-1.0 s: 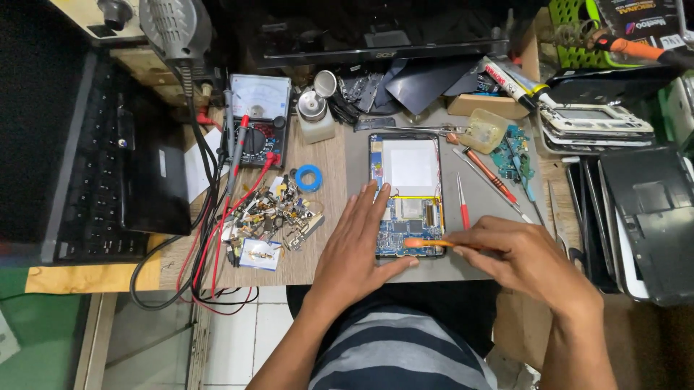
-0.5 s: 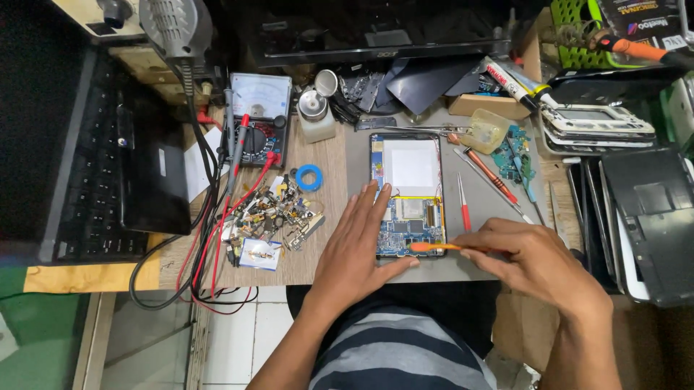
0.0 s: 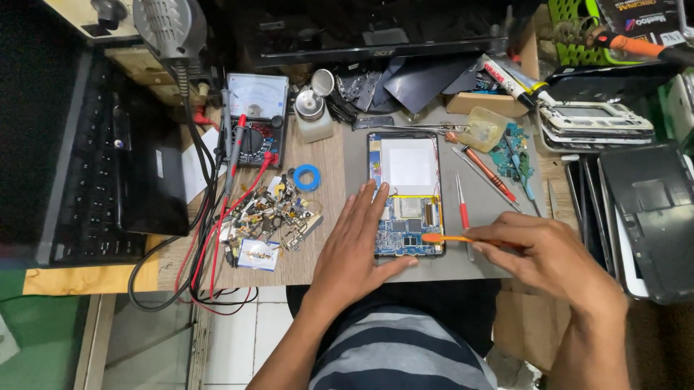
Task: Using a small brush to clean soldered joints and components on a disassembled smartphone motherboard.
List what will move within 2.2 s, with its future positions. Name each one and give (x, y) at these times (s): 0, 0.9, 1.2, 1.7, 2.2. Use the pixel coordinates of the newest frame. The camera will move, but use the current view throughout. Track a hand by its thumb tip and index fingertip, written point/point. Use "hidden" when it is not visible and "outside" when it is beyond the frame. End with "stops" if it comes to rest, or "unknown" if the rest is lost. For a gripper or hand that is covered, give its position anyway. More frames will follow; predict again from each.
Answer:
right hand: (479, 252)/(463, 235) (481, 253)/(464, 236) (474, 251)/(459, 237) (472, 258)/(457, 248) (482, 259)/(467, 247)

